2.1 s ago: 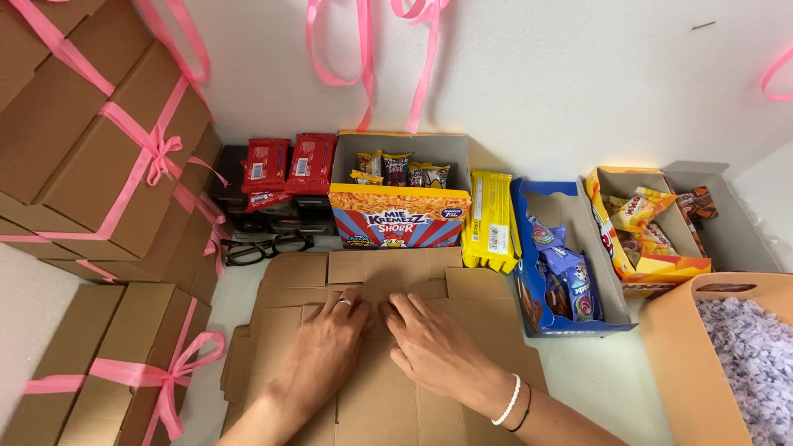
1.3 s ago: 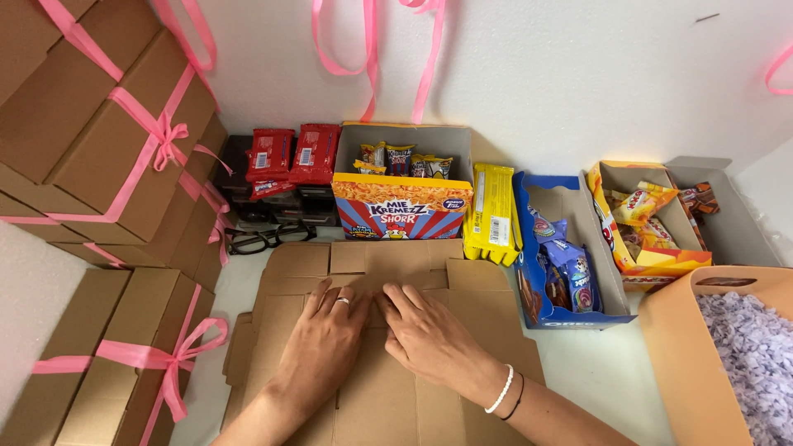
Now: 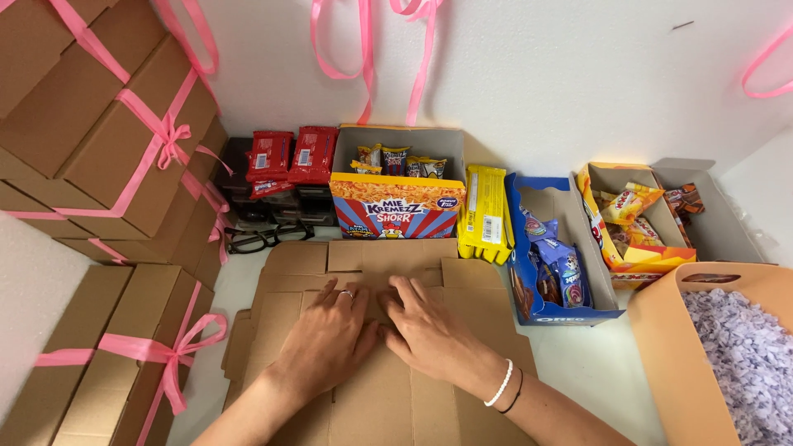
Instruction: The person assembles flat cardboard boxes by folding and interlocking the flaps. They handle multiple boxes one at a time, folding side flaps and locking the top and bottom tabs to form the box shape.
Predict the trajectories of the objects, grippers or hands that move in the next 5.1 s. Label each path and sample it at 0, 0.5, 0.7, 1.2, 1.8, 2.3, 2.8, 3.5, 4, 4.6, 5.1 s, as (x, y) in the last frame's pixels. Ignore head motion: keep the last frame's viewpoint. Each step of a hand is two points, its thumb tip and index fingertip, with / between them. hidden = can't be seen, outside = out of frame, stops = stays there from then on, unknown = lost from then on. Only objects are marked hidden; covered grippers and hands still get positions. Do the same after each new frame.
left hand: (373, 323)/(364, 304) (381, 328)/(363, 302) (358, 305)/(356, 299) (362, 287)/(352, 293) (351, 287)/(352, 295) (349, 290)/(352, 296) (347, 290)/(347, 299) (318, 295)/(316, 275) (342, 306)/(348, 287) (348, 288)/(338, 295) (335, 298)/(341, 257)
right hand: (385, 331)/(393, 311) (389, 328)/(394, 305) (399, 299)/(391, 295) (419, 296)/(396, 272) (383, 325)/(393, 282) (382, 329)/(387, 314) (415, 288)/(430, 289) (402, 286)/(406, 293) (401, 283)/(403, 288) (400, 285)/(403, 289) (399, 288)/(384, 260)

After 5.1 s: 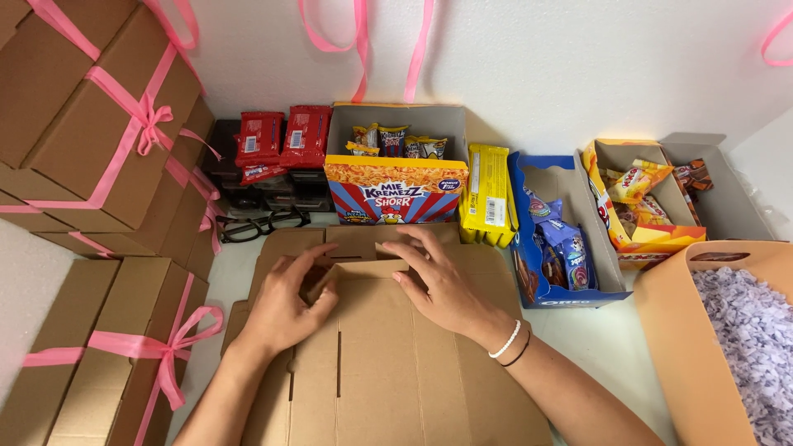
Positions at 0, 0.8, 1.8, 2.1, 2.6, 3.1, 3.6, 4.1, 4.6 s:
left hand: (332, 288)/(337, 245) (322, 279)/(324, 270) (357, 320)/(347, 296) (347, 323)/(341, 283) (326, 324)/(321, 283) (330, 323)/(325, 283) (326, 320)/(323, 282) (346, 324)/(349, 274) (349, 310)/(351, 286)
right hand: (398, 276)/(381, 247) (394, 273)/(405, 268) (406, 331)/(389, 287) (382, 330)/(379, 297) (387, 315)/(378, 293) (385, 314)/(378, 296) (386, 314)/(378, 297) (385, 316)/(378, 276) (381, 314)/(371, 296)

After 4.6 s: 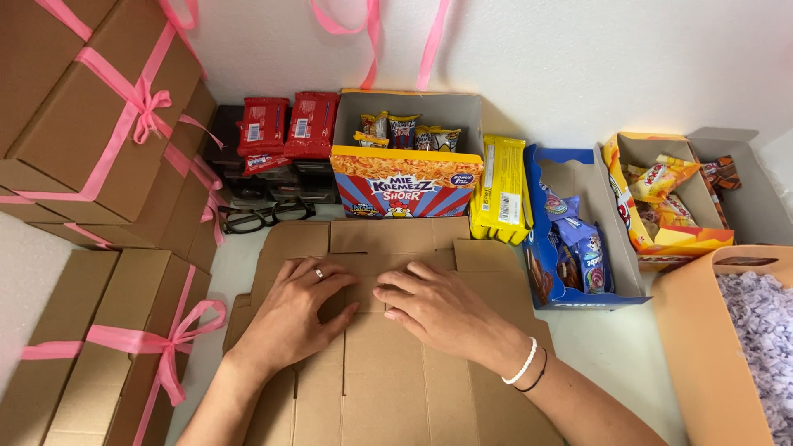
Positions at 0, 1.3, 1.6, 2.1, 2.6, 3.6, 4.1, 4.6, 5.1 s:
left hand: (355, 307)/(358, 283) (346, 304)/(349, 297) (349, 300)/(353, 296) (337, 313)/(356, 299) (358, 331)/(357, 318) (358, 318)/(367, 298) (350, 305)/(359, 303) (374, 298)/(372, 309) (386, 305)/(372, 289)
right hand: (389, 313)/(378, 293) (381, 311)/(382, 295) (381, 307)/(381, 291) (381, 308)/(381, 293) (387, 309)/(381, 292) (384, 311)/(390, 300) (382, 312)/(381, 299) (433, 311)/(434, 274) (418, 314)/(417, 274)

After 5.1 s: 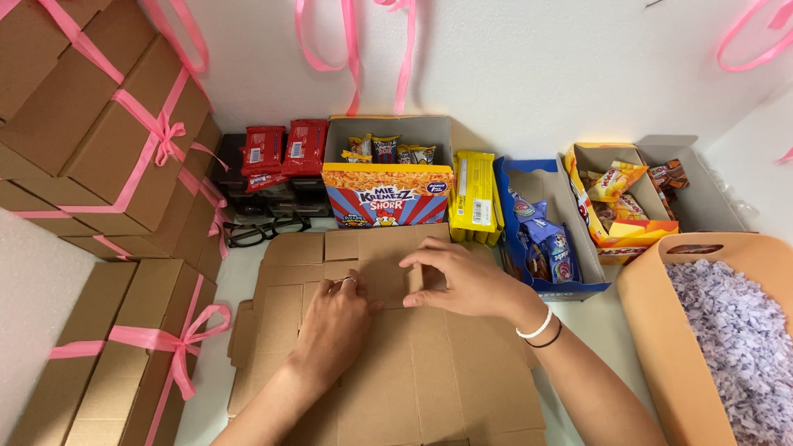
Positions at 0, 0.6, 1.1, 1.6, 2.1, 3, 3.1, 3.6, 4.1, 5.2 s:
flat brown cardboard box blank: (378, 367) (378, 361) (378, 359) (377, 361) (377, 361) (377, 361) (378, 361) (377, 359) (377, 350) (378, 352)
left hand: (377, 305)/(364, 292) (368, 298)/(363, 301) (369, 299)/(361, 299) (367, 299)/(362, 294) (364, 299)/(359, 297) (357, 301)/(357, 264) (325, 294)/(343, 265) (333, 308)/(342, 297) (342, 303)/(326, 254) (364, 319)/(350, 258)
right hand: (403, 305)/(402, 272) (389, 299)/(382, 272) (392, 287)/(397, 280) (400, 281)/(396, 278) (410, 280)/(385, 271) (407, 309)/(404, 313) (403, 309)/(406, 314) (390, 313)/(395, 306) (397, 260)/(390, 246) (396, 266)/(388, 245)

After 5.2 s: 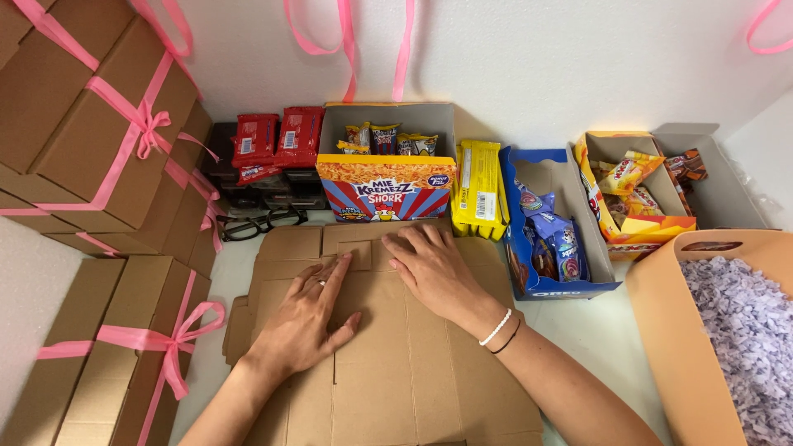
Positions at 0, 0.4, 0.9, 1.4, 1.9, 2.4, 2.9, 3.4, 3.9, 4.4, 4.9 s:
flat brown cardboard box blank: (375, 352) (374, 353) (372, 352) (372, 352) (375, 354) (373, 359) (377, 376) outside outside (367, 413) (380, 364)
left hand: (361, 319)/(346, 254) (364, 297)/(360, 265) (358, 287)/(358, 269) (351, 283)/(355, 271) (359, 293)/(355, 255) (328, 263)/(309, 219) (274, 341)/(271, 309) (224, 419)/(246, 331) (163, 343)/(153, 301) (170, 386)/(179, 279) (279, 376)/(238, 331)
right hand: (395, 262)/(387, 240) (397, 260)/(394, 221) (384, 281)/(383, 263) (393, 278)/(384, 266) (396, 273)/(389, 230) (426, 260)/(430, 215) (418, 261)/(412, 231) (321, 281)/(359, 301) (316, 398)/(373, 290) (502, 288)/(586, 272) (397, 267)/(389, 256)

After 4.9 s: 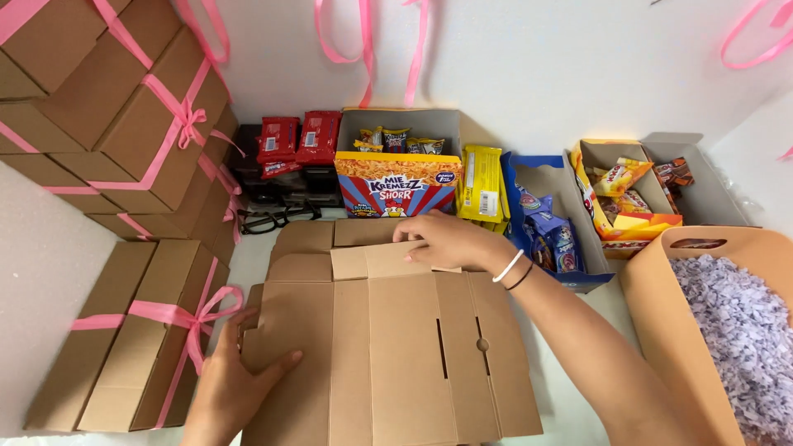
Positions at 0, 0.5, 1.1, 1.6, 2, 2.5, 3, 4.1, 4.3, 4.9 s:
left hand: (296, 356)/(258, 315) (358, 302)/(343, 249) (382, 272)/(368, 246) (368, 271)/(363, 256) (376, 290)/(375, 262) (365, 278)/(372, 270) (378, 282)/(376, 275) (394, 308)/(383, 287) stops
right hand: (407, 257)/(400, 248) (410, 270)/(404, 242) (415, 268)/(416, 242) (414, 269)/(413, 258) (413, 269)/(417, 271) (417, 275)/(417, 275) (428, 270)/(423, 278) (403, 306)/(404, 278) (402, 305)/(407, 286) (402, 305)/(404, 285)

